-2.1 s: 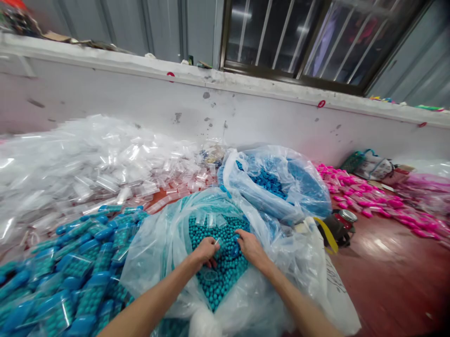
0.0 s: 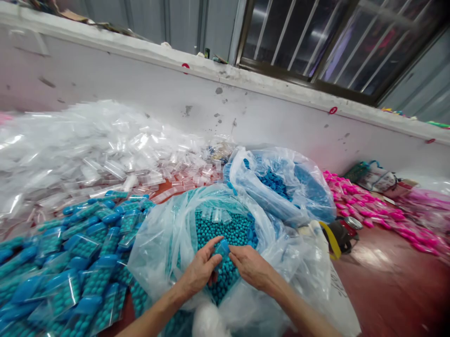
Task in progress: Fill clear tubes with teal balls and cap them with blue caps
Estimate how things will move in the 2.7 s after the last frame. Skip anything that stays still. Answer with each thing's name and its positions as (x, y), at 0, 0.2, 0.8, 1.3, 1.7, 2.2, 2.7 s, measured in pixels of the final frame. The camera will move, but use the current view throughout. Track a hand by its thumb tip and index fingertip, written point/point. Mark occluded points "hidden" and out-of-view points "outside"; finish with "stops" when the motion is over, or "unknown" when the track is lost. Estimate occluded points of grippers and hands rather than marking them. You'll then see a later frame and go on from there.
left hand: (224, 254)/(222, 238) (224, 256)/(223, 238) (228, 256)/(230, 242) (229, 254)/(228, 245) (227, 250)/(222, 234) (226, 248)/(225, 244) (136, 240)/(133, 222)
right hand: (230, 254)/(231, 266) (232, 255)/(233, 267) (239, 258)/(243, 271) (238, 249)/(234, 248) (220, 274)/(223, 237) (212, 277)/(218, 238) (229, 253)/(226, 248)

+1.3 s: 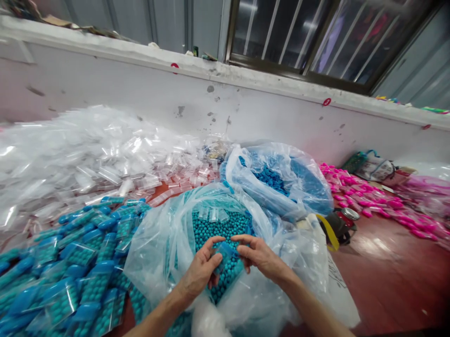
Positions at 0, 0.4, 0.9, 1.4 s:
left hand: (225, 252)/(225, 243) (223, 248)/(219, 232) (222, 247)/(222, 242) (129, 245)/(127, 227)
right hand: (234, 247)/(231, 246) (217, 272)/(219, 236) (209, 276)/(214, 237) (227, 251)/(224, 246)

